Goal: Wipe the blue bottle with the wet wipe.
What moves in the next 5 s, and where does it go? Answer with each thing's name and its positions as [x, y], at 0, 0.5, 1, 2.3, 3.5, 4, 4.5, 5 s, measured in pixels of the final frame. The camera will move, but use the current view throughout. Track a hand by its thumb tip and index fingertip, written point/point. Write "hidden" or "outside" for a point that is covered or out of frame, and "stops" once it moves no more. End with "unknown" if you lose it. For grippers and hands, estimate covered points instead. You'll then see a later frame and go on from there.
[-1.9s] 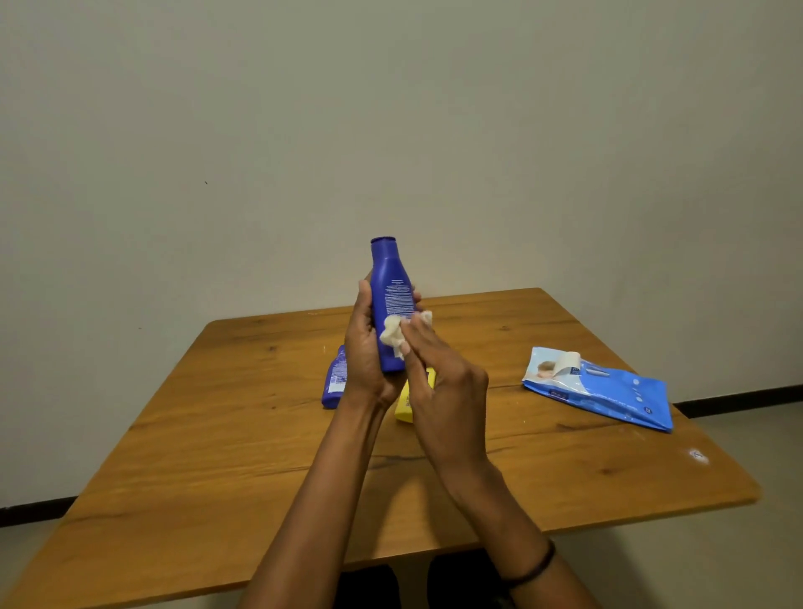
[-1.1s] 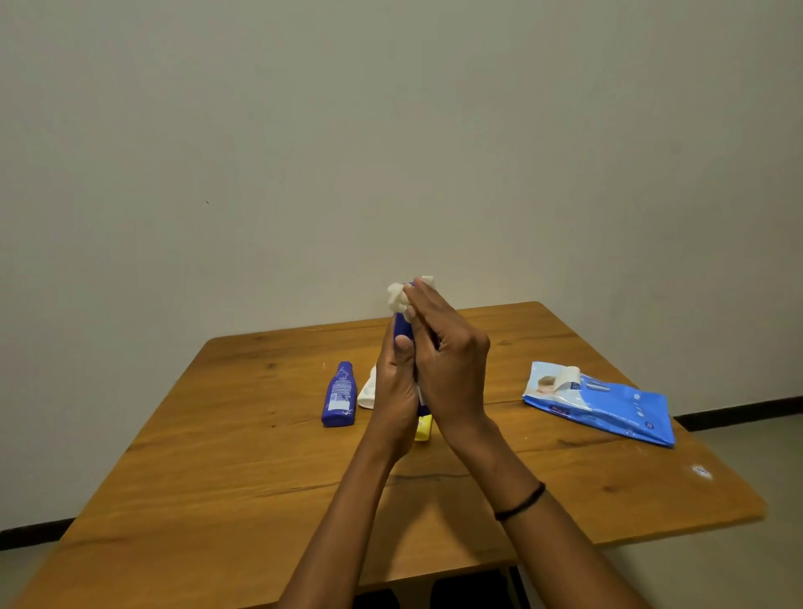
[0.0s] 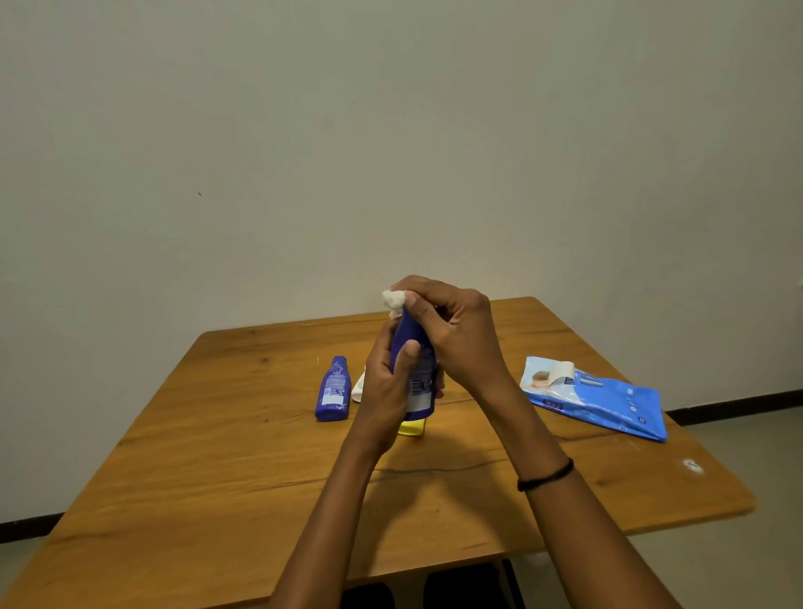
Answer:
blue Nivea lotion bottle: [418, 352] [419, 354] [420, 345] [391, 338] [373, 322] [394, 300] [384, 323] [400, 336]
crumpled white wet wipe: [394, 301] [393, 303] [414, 302] [389, 300] [395, 333] [392, 323] [394, 349] [397, 285]
left hand: [417, 334]/[414, 311] [429, 339]/[428, 338] [436, 349]/[434, 339] [370, 314]/[404, 304] [355, 306]/[405, 301] [376, 297]/[420, 302] [365, 312]/[378, 296] [387, 318]/[417, 305]
right hand: [408, 294]/[392, 284] [406, 295]/[391, 286] [426, 302]/[414, 289] [392, 323]/[397, 283] [411, 353]/[405, 317] [396, 346]/[397, 311] [402, 366]/[411, 329] [403, 290]/[398, 273]

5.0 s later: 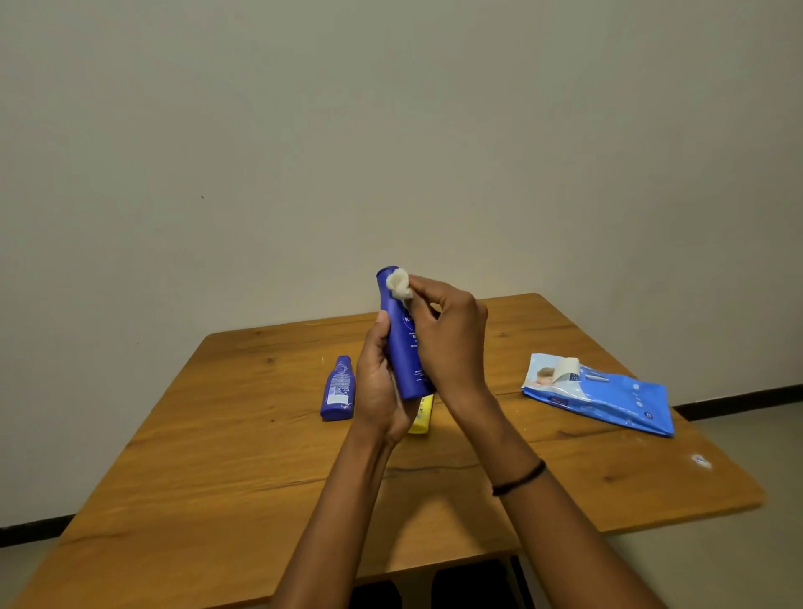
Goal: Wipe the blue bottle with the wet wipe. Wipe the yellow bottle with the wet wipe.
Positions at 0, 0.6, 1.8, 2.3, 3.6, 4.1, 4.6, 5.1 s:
blue Nivea lotion bottle: [403, 335] [379, 321] [428, 346] [465, 332] stops
yellow Vaseline lotion bottle: [423, 413] [423, 413] [423, 413] [423, 413] [423, 413] [425, 389] [420, 370] [394, 368]
crumpled white wet wipe: [399, 284] [399, 358] [463, 363] [489, 340] [493, 350] [447, 383] [427, 368] [396, 384]
left hand: [390, 317]/[419, 303] [350, 309]/[388, 298] [433, 346]/[424, 334] [464, 345]/[459, 325] [448, 351]/[440, 327] [434, 387]/[414, 379] [416, 362]/[439, 361] [380, 361]/[414, 354]
right hand: [405, 289]/[400, 272] [405, 374]/[418, 337] [448, 359]/[454, 337] [478, 339]/[483, 327] [483, 350]/[492, 337] [442, 382]/[450, 379] [426, 371]/[424, 356] [402, 395]/[402, 378]

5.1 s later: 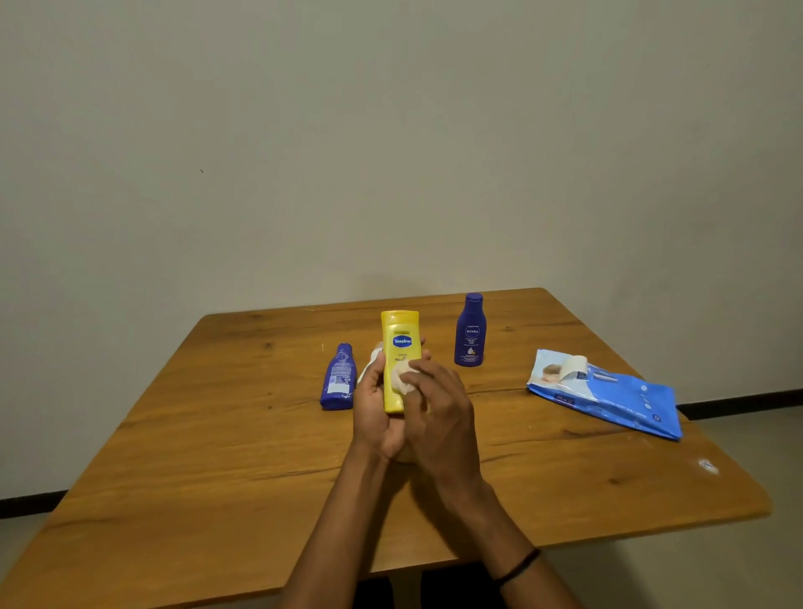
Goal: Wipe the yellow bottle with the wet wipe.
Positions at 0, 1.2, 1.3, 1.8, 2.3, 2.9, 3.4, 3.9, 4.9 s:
yellow Vaseline lotion bottle: [401, 360] [407, 364] [401, 357] [387, 345] [386, 347] [403, 349] [399, 351] [405, 363] [393, 357]
crumpled white wet wipe: [403, 377] [399, 310] [394, 322] [406, 375] [406, 376] [407, 307] [410, 380] [396, 308] [397, 382]
left hand: [386, 351]/[420, 345] [394, 355]/[416, 344] [389, 349]/[410, 339] [368, 339]/[403, 328] [365, 342]/[401, 328] [391, 343]/[408, 329] [382, 343]/[377, 321] [397, 349]/[418, 333] [374, 336]/[421, 326]
right hand: [408, 388]/[409, 371] [414, 330]/[404, 309] [405, 347]/[395, 324] [412, 400]/[405, 375] [411, 393]/[410, 374] [417, 307]/[418, 290] [421, 389]/[417, 366] [407, 312]/[404, 295] [402, 402]/[398, 373]

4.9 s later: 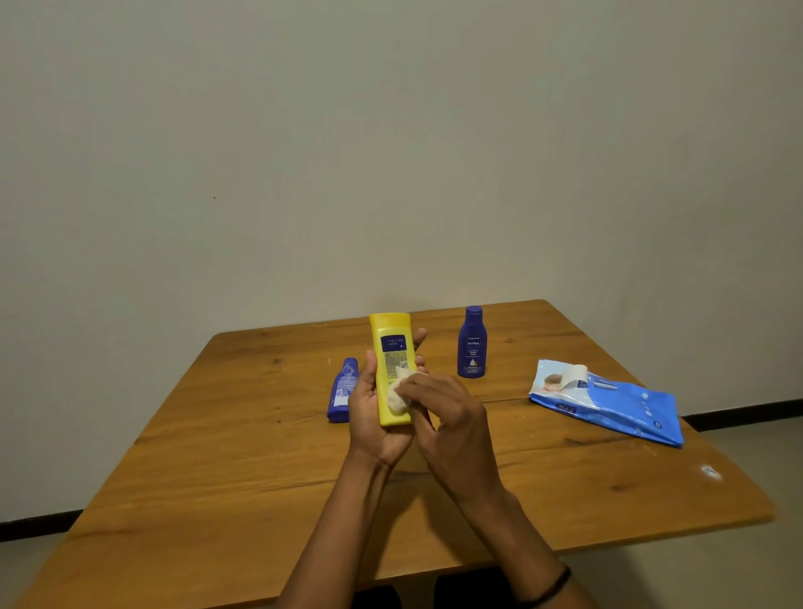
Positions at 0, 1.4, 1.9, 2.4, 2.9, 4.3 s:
yellow Vaseline lotion bottle: [395, 368] [387, 353] [378, 364] [378, 356] [395, 364] [405, 374]
crumpled white wet wipe: [399, 392] [415, 366] [414, 358] [411, 360] [414, 341] [395, 334]
left hand: [377, 348]/[422, 338] [373, 338]/[406, 324] [360, 352]/[393, 343] [361, 343]/[395, 331] [373, 349]/[403, 339] [429, 373]/[426, 349]
right hand: [404, 411]/[400, 383] [413, 387]/[418, 364] [417, 374]/[417, 354] [415, 378]/[412, 358] [417, 347]/[406, 333] [407, 338]/[402, 316]

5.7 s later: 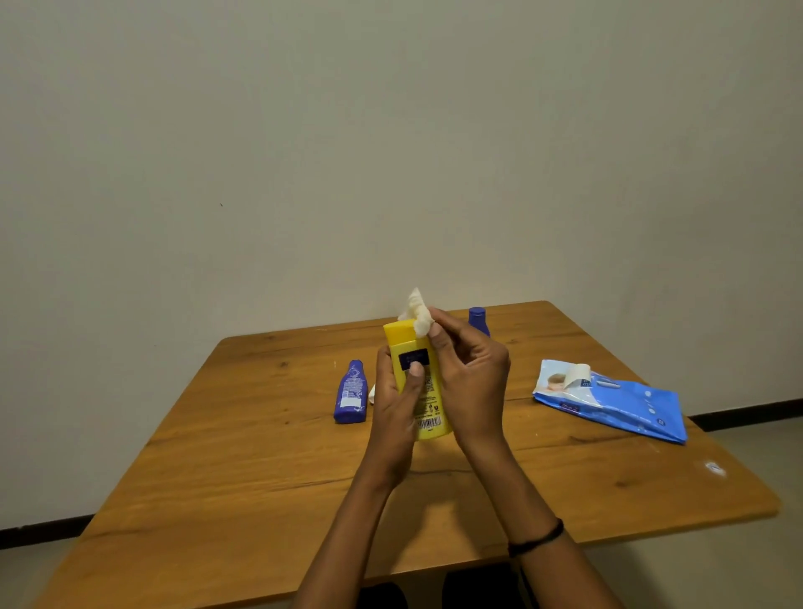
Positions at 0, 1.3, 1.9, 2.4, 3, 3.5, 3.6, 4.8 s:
yellow Vaseline lotion bottle: [419, 379] [371, 349] [391, 357] [372, 363] [387, 357] [373, 356] [377, 359] [408, 372]
crumpled white wet wipe: [418, 313] [392, 387] [396, 308] [407, 374] [399, 332] [417, 355] [418, 354] [406, 330]
left hand: [420, 358]/[406, 331] [360, 327]/[382, 318] [373, 330]/[406, 314] [337, 328]/[375, 307] [366, 320]/[396, 300] [339, 328]/[372, 309] [341, 333]/[375, 316] [385, 344]/[415, 327]
right hand: [432, 328]/[437, 305] [391, 415]/[397, 381] [399, 314]/[408, 291] [406, 382]/[415, 356] [399, 332]/[407, 312] [420, 374]/[434, 346] [422, 372]/[434, 347] [409, 323]/[412, 313]

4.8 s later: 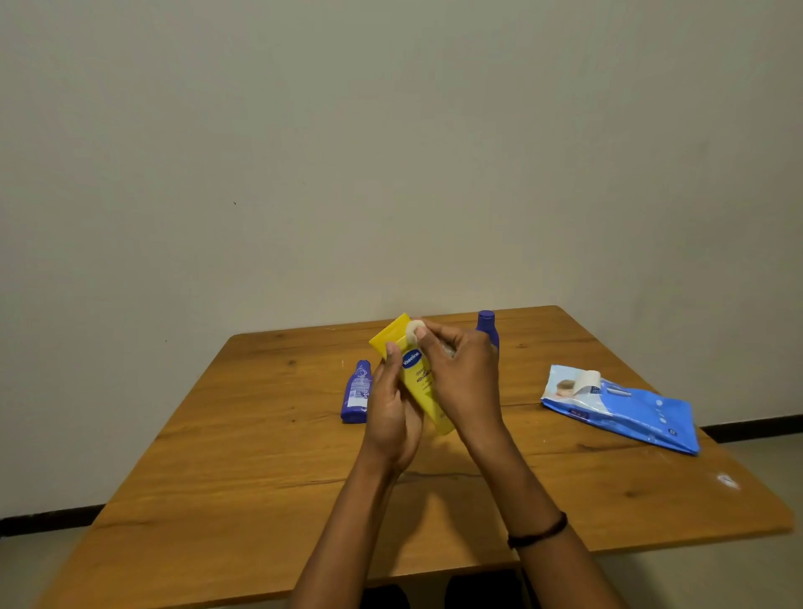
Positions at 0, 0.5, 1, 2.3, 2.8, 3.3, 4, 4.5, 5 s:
yellow Vaseline lotion bottle: [417, 374] [397, 368] [397, 381] [373, 379] [383, 377] [401, 364] [438, 347] [453, 353] [453, 352]
crumpled white wet wipe: [415, 331] [405, 385] [402, 347] [422, 398] [433, 397] [441, 424] [463, 381] stops
left hand: [395, 345]/[425, 329] [369, 342]/[376, 327] [381, 343]/[398, 321] [334, 363]/[366, 340] [343, 352]/[383, 330] [384, 348]/[357, 325] [445, 376]/[437, 360] [447, 371]/[443, 357] [449, 368]/[448, 358]
right hand: [419, 325]/[422, 315] [407, 390]/[418, 362] [404, 345]/[413, 319] [419, 399]/[430, 385] [429, 403]/[438, 390] [437, 411]/[439, 378] [456, 373]/[461, 366] stops

